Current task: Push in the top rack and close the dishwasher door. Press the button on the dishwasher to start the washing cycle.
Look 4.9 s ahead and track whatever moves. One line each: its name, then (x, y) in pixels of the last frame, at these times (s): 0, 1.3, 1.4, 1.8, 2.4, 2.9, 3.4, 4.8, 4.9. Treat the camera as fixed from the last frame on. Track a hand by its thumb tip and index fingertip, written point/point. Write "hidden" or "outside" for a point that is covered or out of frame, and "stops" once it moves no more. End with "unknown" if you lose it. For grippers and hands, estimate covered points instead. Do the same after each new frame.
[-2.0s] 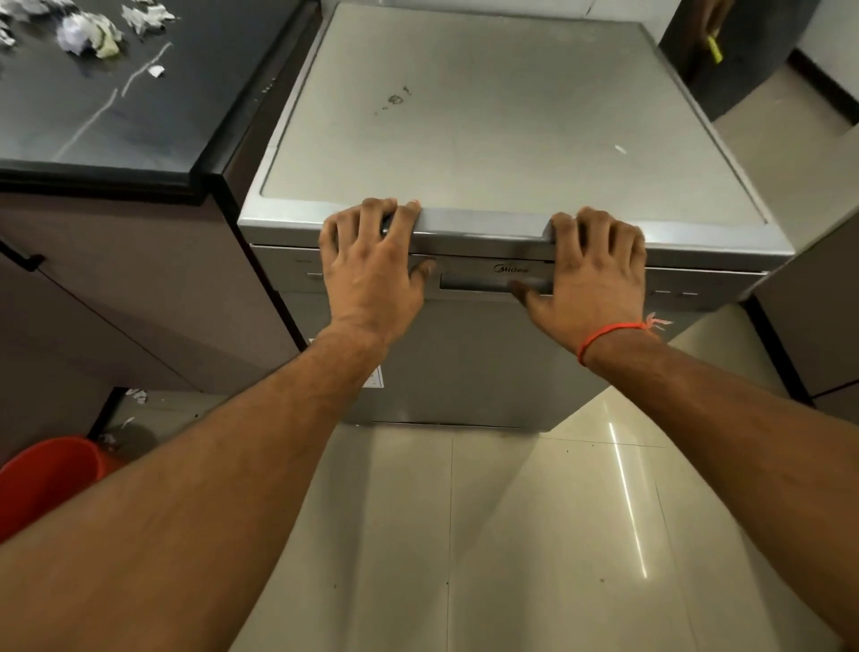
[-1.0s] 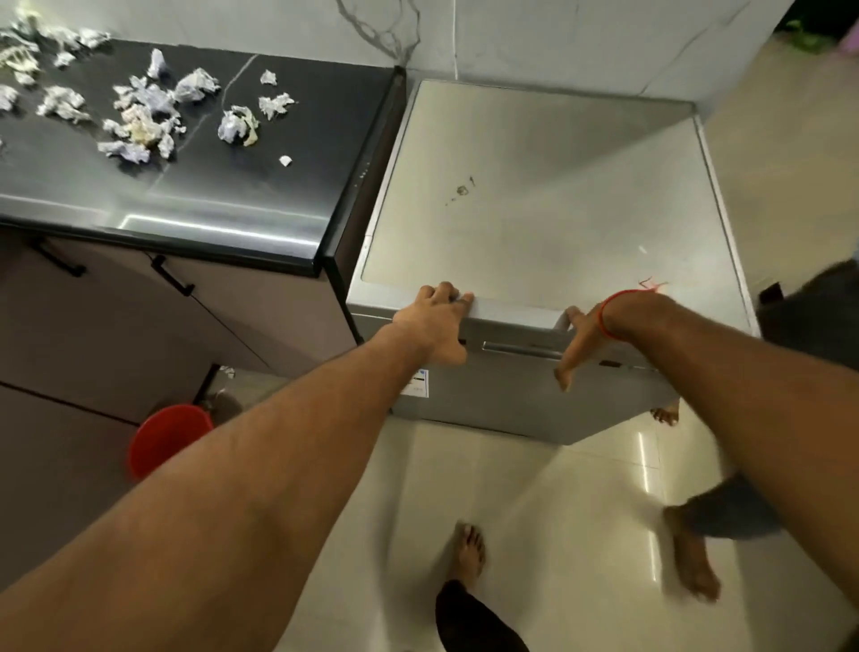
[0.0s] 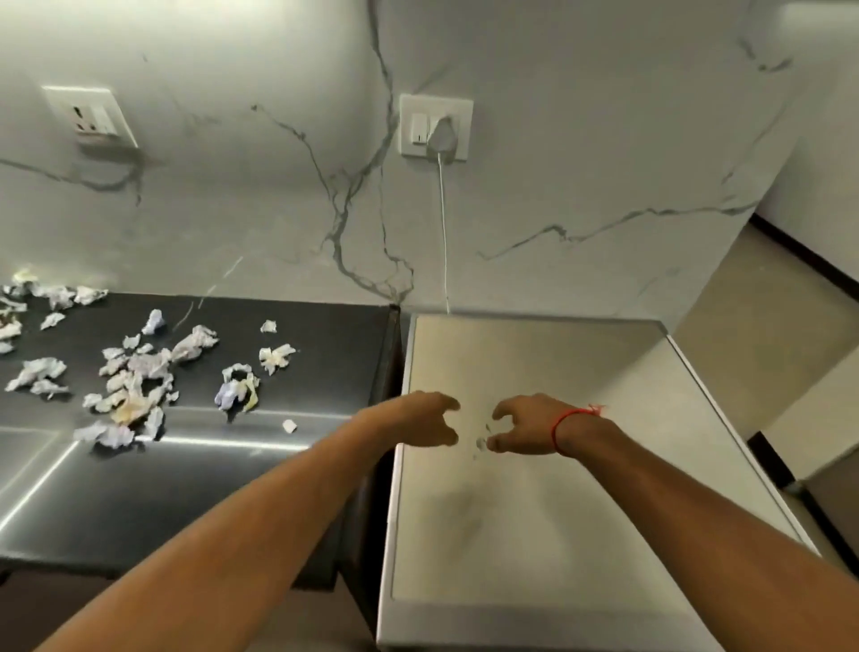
left hand: (455, 436)/(455, 397) (411, 203)/(410, 141) (408, 216)/(404, 158) (419, 293)/(419, 238) (438, 462)/(420, 394) (413, 645)/(398, 573) outside outside outside
right hand: (481, 442)/(492, 412) (470, 311)/(474, 291) (471, 314)/(475, 294) (473, 340)/(478, 318) (493, 475)/(495, 444) outside/(496, 626) outside outside outside

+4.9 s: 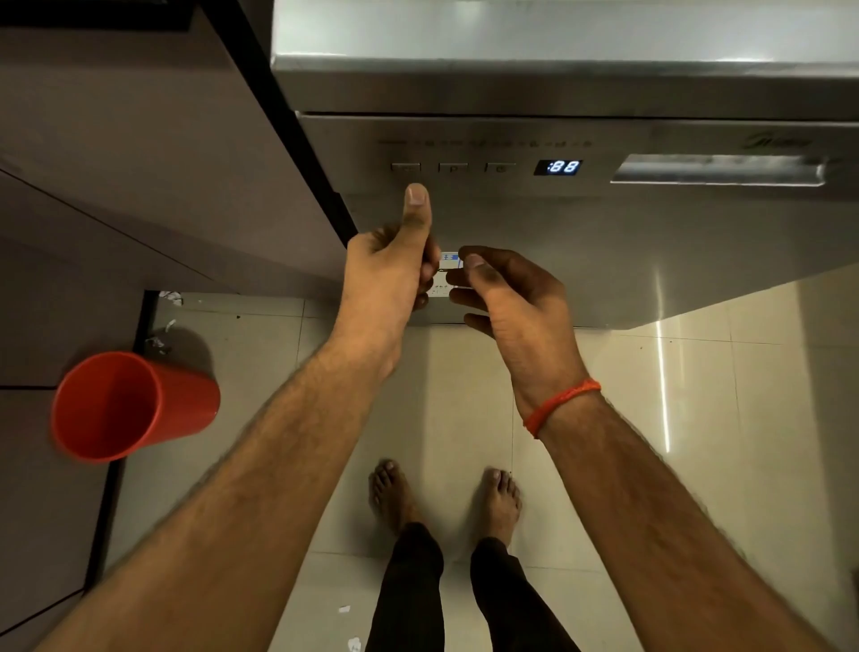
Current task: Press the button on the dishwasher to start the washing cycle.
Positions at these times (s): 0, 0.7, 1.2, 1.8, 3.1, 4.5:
left hand: (417, 182)/(437, 256) (458, 173)/(479, 247) (463, 170)/(474, 232) (454, 167)/(446, 217) (702, 294)/(723, 366) (732, 297)/(734, 331)
right hand: (474, 260)/(459, 252) (495, 270)/(482, 265) (503, 272)/(494, 268) (500, 276)/(491, 274) outside outside

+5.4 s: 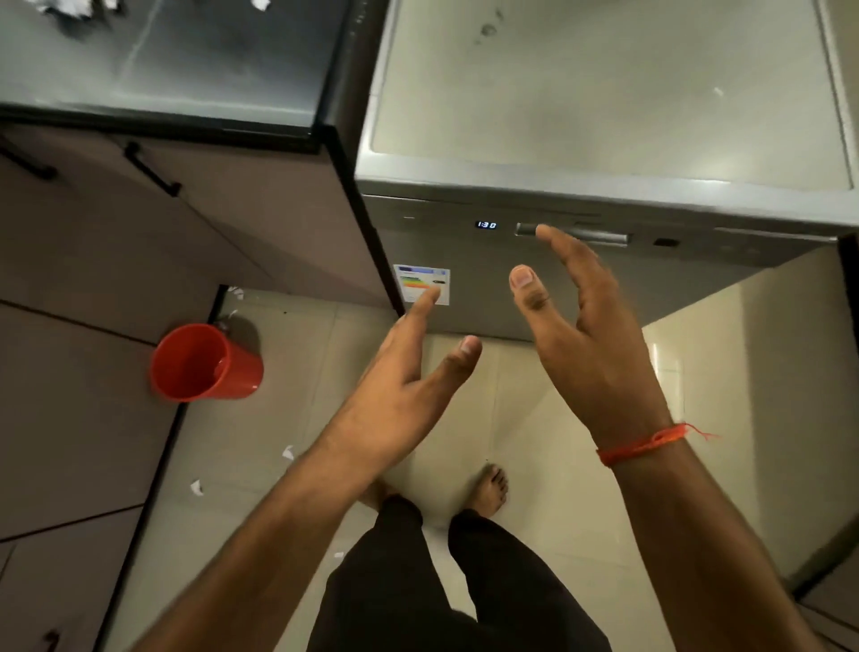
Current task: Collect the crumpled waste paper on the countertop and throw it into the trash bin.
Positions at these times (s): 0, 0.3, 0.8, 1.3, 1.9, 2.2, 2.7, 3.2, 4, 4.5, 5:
left hand: (481, 335)/(440, 272) (328, 334)/(286, 252) (11, 263)/outside outside outside outside outside (88, 8)/outside (92, 4)/outside (85, 1)/outside (91, 11)/outside
right hand: (519, 270)/(542, 222) (350, 267)/(381, 187) outside/(42, 110) outside outside outside outside outside outside outside outside

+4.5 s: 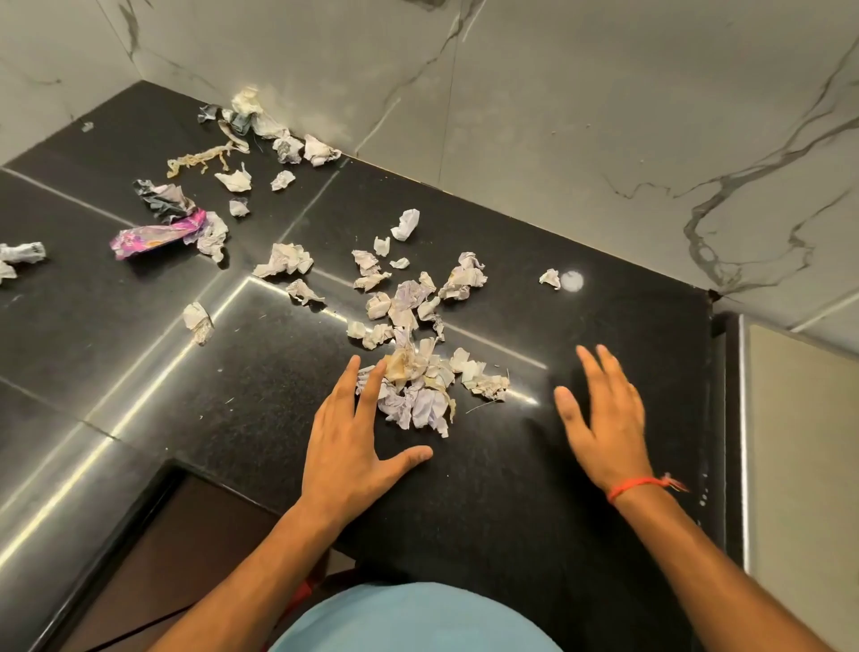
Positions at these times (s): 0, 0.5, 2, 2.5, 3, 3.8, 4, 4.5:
bunch of crumpled white paper: (416, 366) (402, 356) (407, 370) (401, 371) (404, 382) (399, 358) (399, 361) (403, 354)
left hand: (431, 447)/(378, 356) (424, 442)/(376, 358) (370, 286)/(357, 250) (376, 381)/(367, 317) (416, 419)/(399, 344) (376, 370)/(374, 353) (378, 347)/(369, 353) (360, 326)/(351, 358)
right hand: (565, 391)/(581, 352) (407, 387)/(422, 343) (380, 247)/(384, 215) (412, 356)/(416, 305) (401, 391)/(410, 339) (397, 364)/(408, 341) (403, 358)/(415, 352) (445, 327)/(455, 351)

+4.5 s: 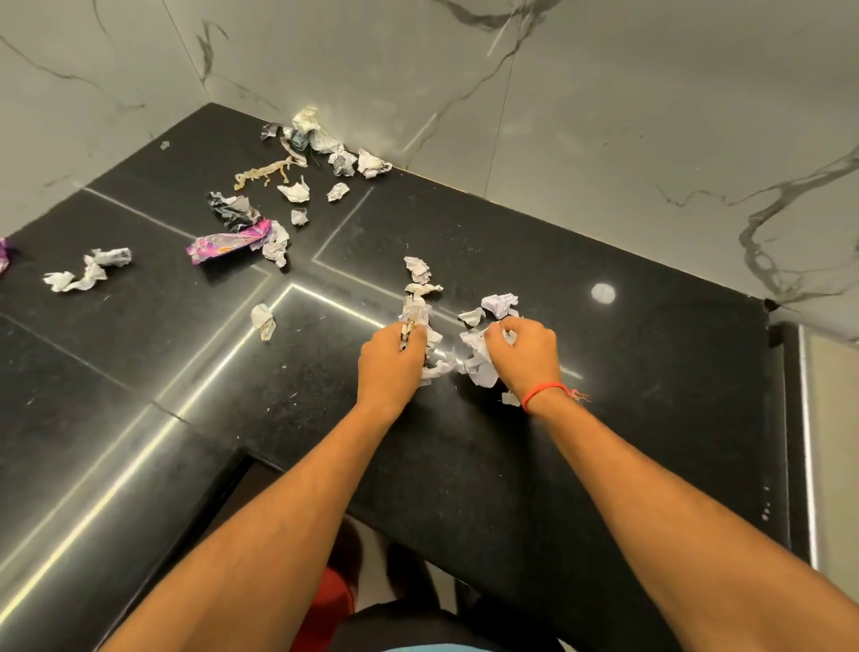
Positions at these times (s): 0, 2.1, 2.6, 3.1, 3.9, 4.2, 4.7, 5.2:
bunch of crumpled white paper: (454, 356) (314, 617) (318, 593) stops
small bunch of paper scraps: (421, 278) (421, 278) (421, 278) (421, 278) (421, 278) (421, 278) (421, 278) (427, 304)
left hand: (417, 327)/(409, 357) (276, 634)/(291, 626) unknown

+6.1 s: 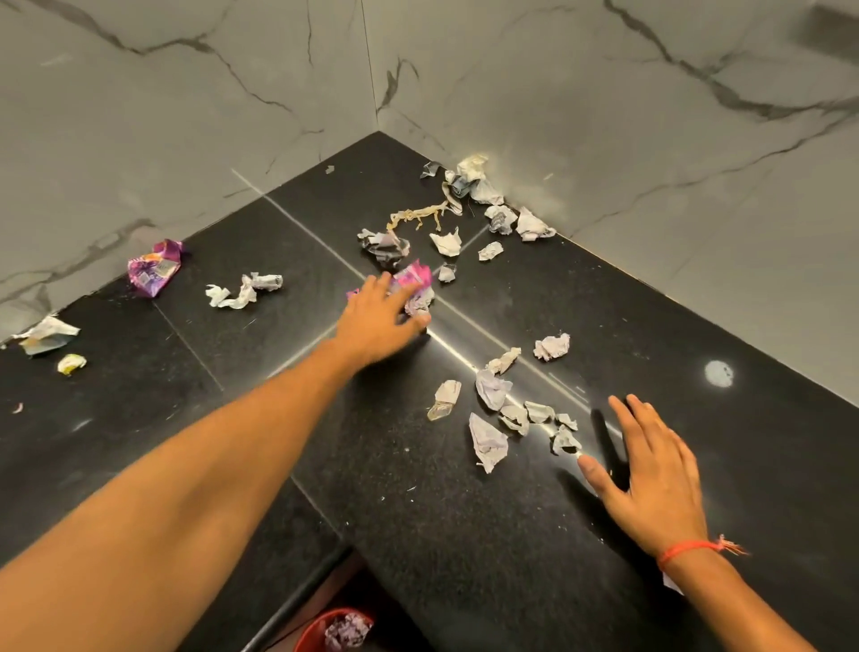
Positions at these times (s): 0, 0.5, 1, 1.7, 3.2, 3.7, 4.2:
flat pink snack wrapper: (396, 284) (476, 370) (476, 370) (476, 370) (476, 370) (462, 480) (461, 417)
small bunch of paper scraps: (507, 406) (507, 406) (507, 406) (507, 406) (534, 441) (534, 437) (516, 420)
left hand: (429, 315)/(412, 276) (453, 283)/(439, 243) (477, 298)/(466, 273) (499, 292)/(501, 270) (520, 371)/(544, 346) (543, 554)/(499, 425) (500, 433)/(493, 396)
right hand: (588, 455)/(615, 401) (586, 452)/(616, 398) (583, 453)/(617, 395) (583, 454)/(620, 396) (587, 453)/(620, 398) (501, 327)/(513, 292) (502, 470)/(510, 401)

